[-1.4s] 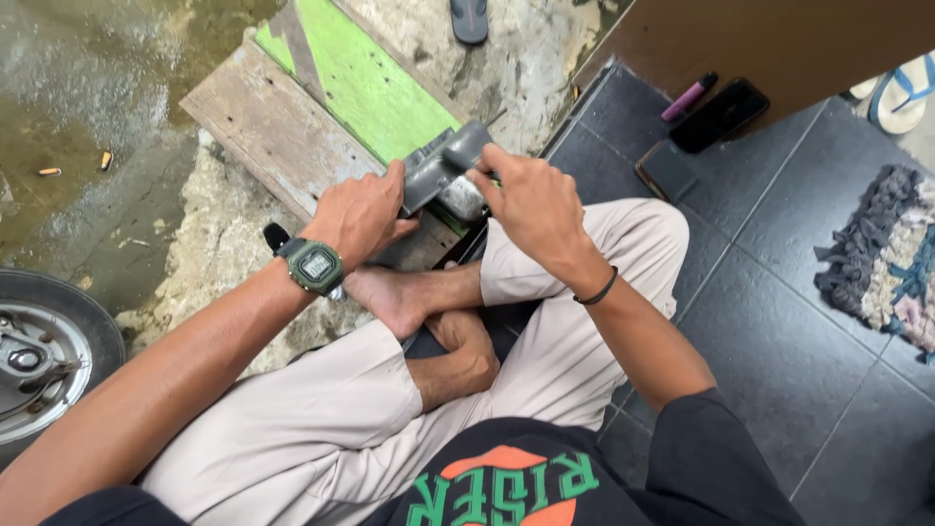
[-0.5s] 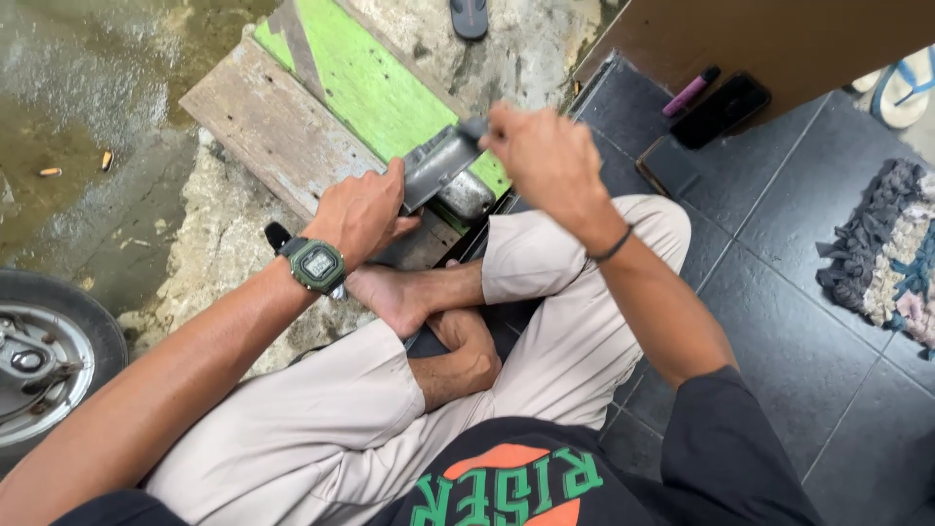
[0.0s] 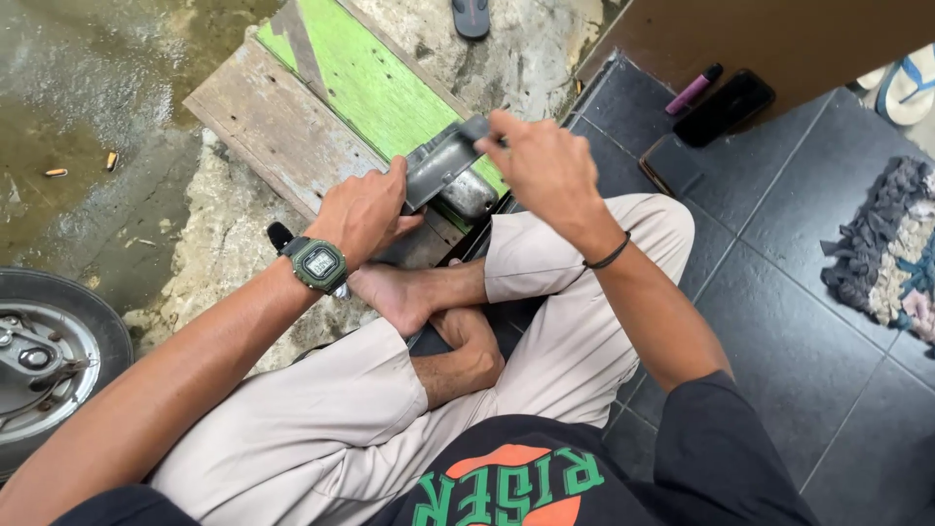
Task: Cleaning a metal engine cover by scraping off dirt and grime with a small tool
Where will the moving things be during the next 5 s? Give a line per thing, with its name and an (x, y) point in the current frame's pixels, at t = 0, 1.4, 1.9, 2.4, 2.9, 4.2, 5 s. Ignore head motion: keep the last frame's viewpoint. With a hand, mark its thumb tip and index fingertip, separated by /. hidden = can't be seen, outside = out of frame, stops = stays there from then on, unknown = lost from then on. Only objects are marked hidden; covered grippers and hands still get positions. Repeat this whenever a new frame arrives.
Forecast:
small black brush: (476, 137) (485, 155) (489, 145) (465, 169) (486, 144) (460, 171) (487, 140)
right hand: (483, 145)/(496, 148) (486, 164)/(500, 172) (491, 156)/(506, 163) (469, 182)/(488, 184) (487, 152)/(501, 161) (469, 182)/(485, 182) (490, 148)/(505, 153)

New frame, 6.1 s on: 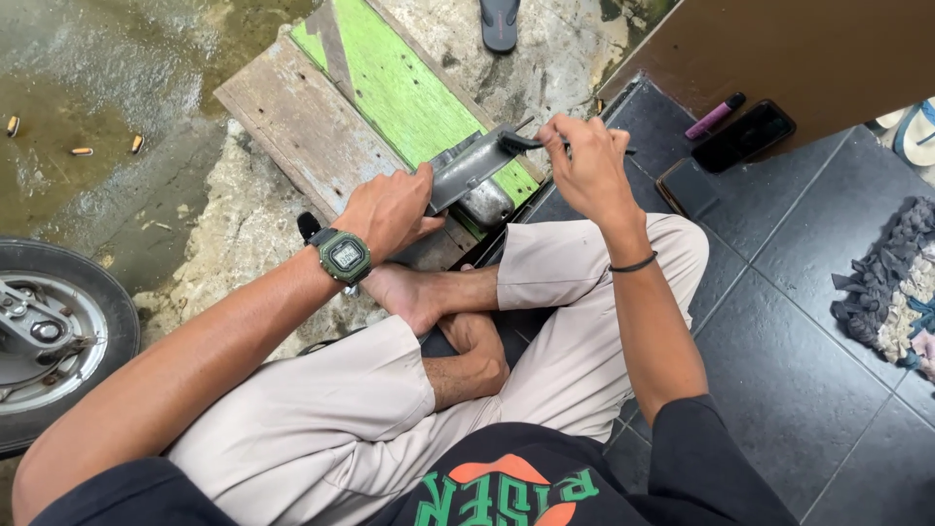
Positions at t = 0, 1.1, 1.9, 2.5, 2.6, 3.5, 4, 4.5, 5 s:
small black brush: (532, 143) (523, 139) (525, 190) (534, 195) (547, 194) (461, 234) (480, 221) (525, 151) (484, 166)
left hand: (442, 222)/(414, 182) (432, 219)/(409, 184) (438, 220)/(411, 178) (435, 223)/(402, 163) (431, 229)/(400, 168) (447, 225)/(421, 186) (447, 221)/(417, 188) stops
right hand: (543, 125)/(542, 145) (502, 123)/(506, 118) (534, 200)/(522, 184) (539, 214)/(539, 200) (558, 221)/(561, 206) (473, 255)/(473, 252) (489, 239)/(491, 235) (544, 133)/(561, 146) (492, 155)/(521, 149)

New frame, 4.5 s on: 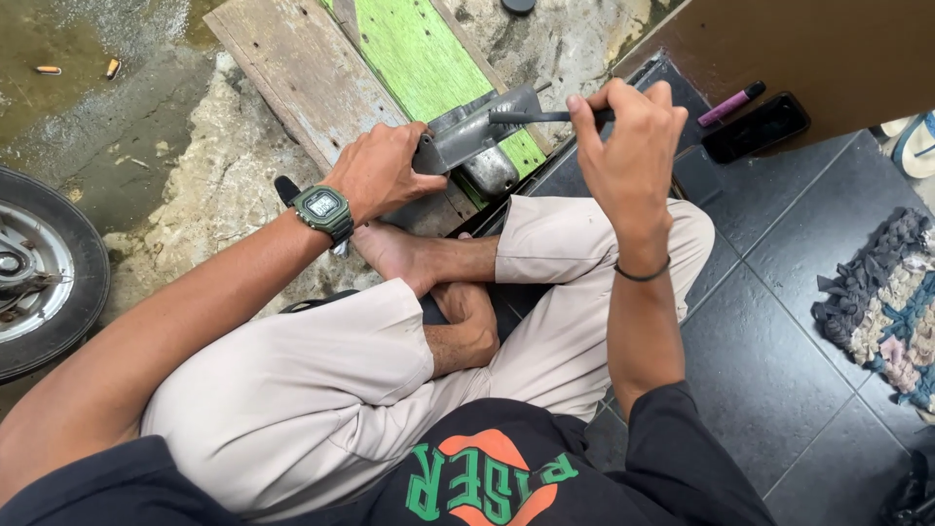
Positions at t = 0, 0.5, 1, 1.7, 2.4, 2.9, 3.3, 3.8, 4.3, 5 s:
small black brush: (549, 117) (503, 128) (484, 136) (503, 121) (533, 99) (506, 108) (502, 108) (493, 128) (534, 108) (527, 110)
right hand: (572, 99)/(588, 116) (512, 117)/(545, 114) (485, 119)/(515, 115) (504, 110)/(538, 104) (545, 77)/(576, 83) (514, 89)/(546, 93) (513, 86)/(547, 91) (503, 115)/(531, 120) (549, 94)/(568, 103) (539, 100)/(564, 112)

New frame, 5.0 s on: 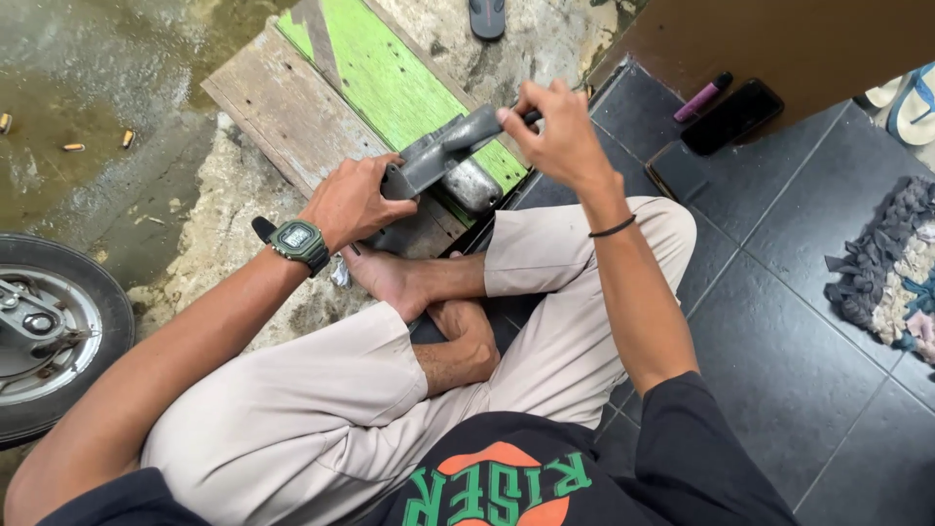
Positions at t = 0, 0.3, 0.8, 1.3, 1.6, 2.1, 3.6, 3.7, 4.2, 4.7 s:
small black brush: (489, 129) (525, 120) (509, 118) (486, 135) (517, 129) (487, 136) (509, 117) (494, 127) (475, 134) (484, 128)
right hand: (499, 118)/(525, 126) (546, 94)/(555, 118) (534, 93)/(544, 120) (507, 112)/(521, 135) (541, 105)/(545, 127) (513, 108)/(519, 133) (529, 104)/(544, 128) (514, 111)/(527, 132) (492, 115)/(505, 140) (501, 108)/(514, 131)

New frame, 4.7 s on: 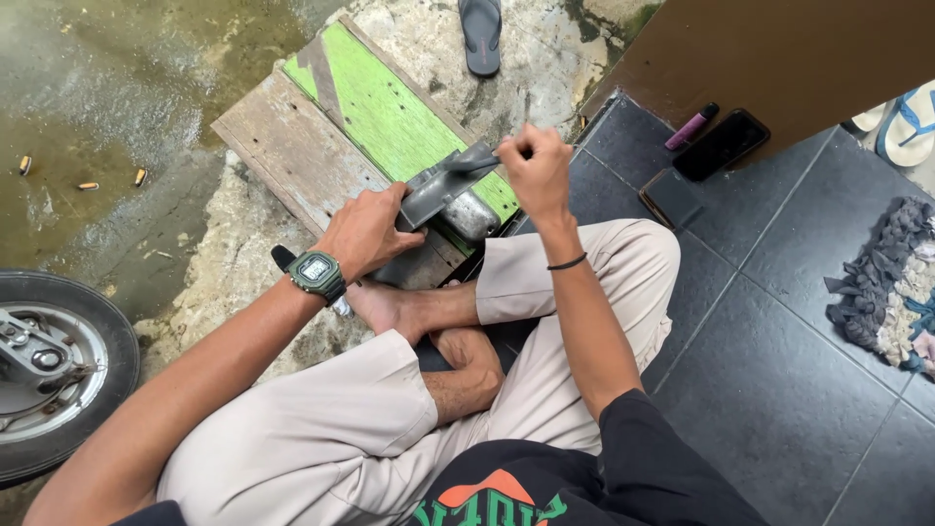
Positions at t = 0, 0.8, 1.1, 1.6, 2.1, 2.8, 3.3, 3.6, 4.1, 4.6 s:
small black brush: (486, 161) (493, 159) (474, 173) (504, 151) (518, 141) (518, 149) (493, 170) (490, 171) (495, 157) (505, 149)
right hand: (502, 142)/(515, 163) (512, 142)/(520, 163) (492, 150)/(503, 172) (523, 133)/(535, 154) (539, 126)/(554, 147) (543, 128)/(549, 151) (511, 149)/(528, 169) (507, 150)/(522, 172) (511, 136)/(525, 157) (525, 132)/(539, 153)

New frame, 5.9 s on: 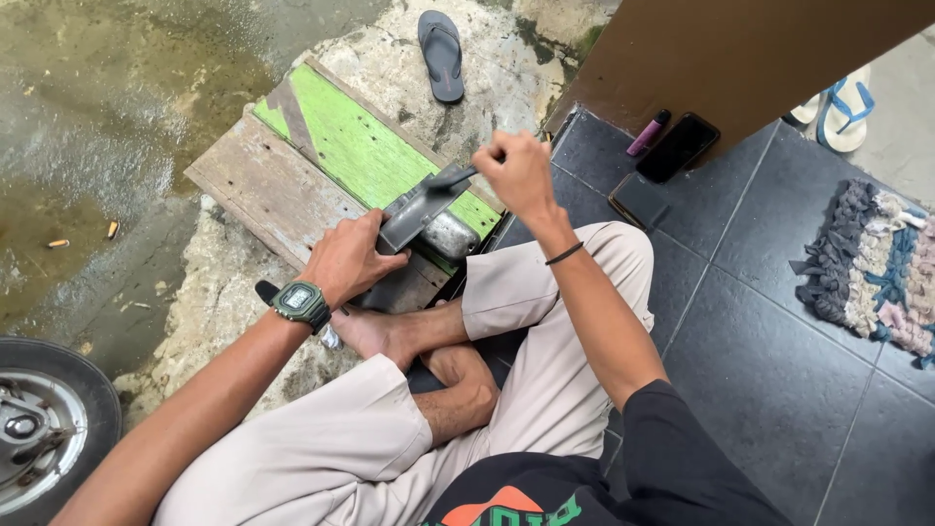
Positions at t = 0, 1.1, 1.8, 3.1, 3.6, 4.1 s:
small black brush: (465, 174) (474, 175) (462, 181) (461, 181) (452, 188) (469, 168)

